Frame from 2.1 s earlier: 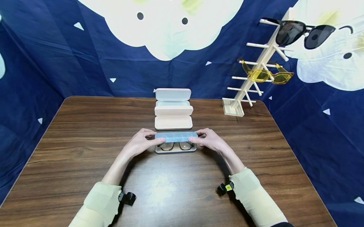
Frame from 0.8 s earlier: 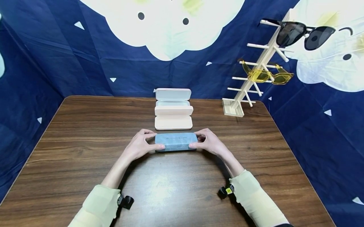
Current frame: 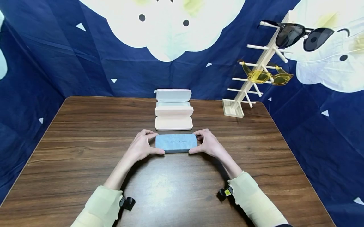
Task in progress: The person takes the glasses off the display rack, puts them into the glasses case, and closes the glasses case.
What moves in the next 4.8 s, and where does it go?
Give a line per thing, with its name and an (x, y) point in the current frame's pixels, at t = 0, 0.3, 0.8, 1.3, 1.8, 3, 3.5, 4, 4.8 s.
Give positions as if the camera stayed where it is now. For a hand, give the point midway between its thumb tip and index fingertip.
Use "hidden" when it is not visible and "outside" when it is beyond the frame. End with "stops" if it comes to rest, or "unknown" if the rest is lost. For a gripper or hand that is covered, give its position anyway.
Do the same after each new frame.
blue glasses case: (176, 143) (176, 143) (177, 144) (187, 147) stops
left hand: (155, 143) (155, 143) (155, 141) (158, 133) (172, 127) (211, 109) (225, 94) (235, 86) (240, 75)
right hand: (186, 144) (186, 144) (190, 140) (202, 134) (216, 123) (261, 108) (279, 94) (290, 85) (286, 76)

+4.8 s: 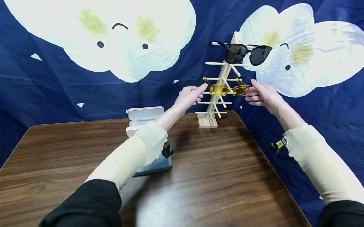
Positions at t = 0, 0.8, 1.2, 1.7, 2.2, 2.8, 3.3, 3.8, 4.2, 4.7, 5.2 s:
yellow sunglasses: (230, 90) (230, 90) (230, 90) (232, 89) (233, 94) (227, 103) (217, 108) (196, 116) (178, 125) (162, 133) (151, 142)
left hand: (201, 89) (207, 88) (207, 87) (208, 86) (207, 90) (201, 97) (189, 104) (167, 111) (150, 120) (134, 130) (122, 139)
right hand: (244, 86) (239, 85) (239, 85) (244, 83) (246, 87) (242, 97) (233, 103) (211, 110) (194, 117) (179, 124) (167, 132)

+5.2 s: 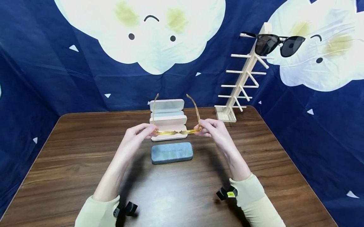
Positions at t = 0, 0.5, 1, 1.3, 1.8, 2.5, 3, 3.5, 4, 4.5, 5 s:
yellow sunglasses: (178, 132) (174, 138) (174, 141) (174, 141) (172, 141) (173, 140) stops
left hand: (151, 128) (147, 135) (147, 137) (148, 137) (147, 136) (148, 133) (151, 135) (152, 135) stops
right hand: (193, 123) (189, 130) (188, 132) (188, 132) (187, 134) (188, 133) (189, 132) stops

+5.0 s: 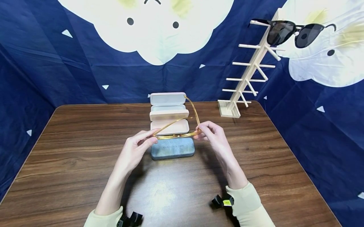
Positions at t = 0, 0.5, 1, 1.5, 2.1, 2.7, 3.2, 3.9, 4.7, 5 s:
right hand: (193, 127) (193, 126) (192, 125) (191, 125) (189, 126) (186, 126) (185, 128) stops

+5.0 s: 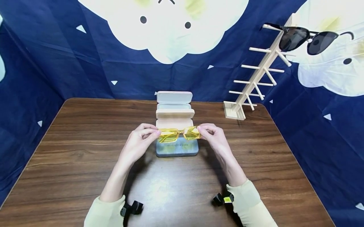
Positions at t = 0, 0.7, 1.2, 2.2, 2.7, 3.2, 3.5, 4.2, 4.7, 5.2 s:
yellow sunglasses: (180, 133) (179, 126) (177, 123) (176, 124) stops
left hand: (155, 133) (155, 125) (155, 120) (153, 121) (153, 123) (154, 124) (154, 124) (154, 123) (154, 123) (152, 119)
right hand: (193, 129) (191, 122) (189, 121) (187, 121) (186, 122) (187, 123) (186, 123) (186, 123) (187, 122) (188, 118)

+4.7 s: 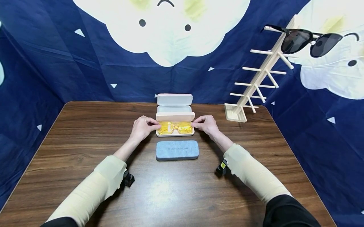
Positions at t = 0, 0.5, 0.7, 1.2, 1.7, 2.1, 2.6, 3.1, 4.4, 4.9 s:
left hand: (154, 126) (152, 122) (150, 117) (151, 115) (153, 116) (154, 116) (155, 117) (156, 118) stops
right hand: (187, 125) (188, 120) (190, 117) (190, 115) (188, 115) (186, 116) (186, 117) (185, 117) (186, 119) (185, 121)

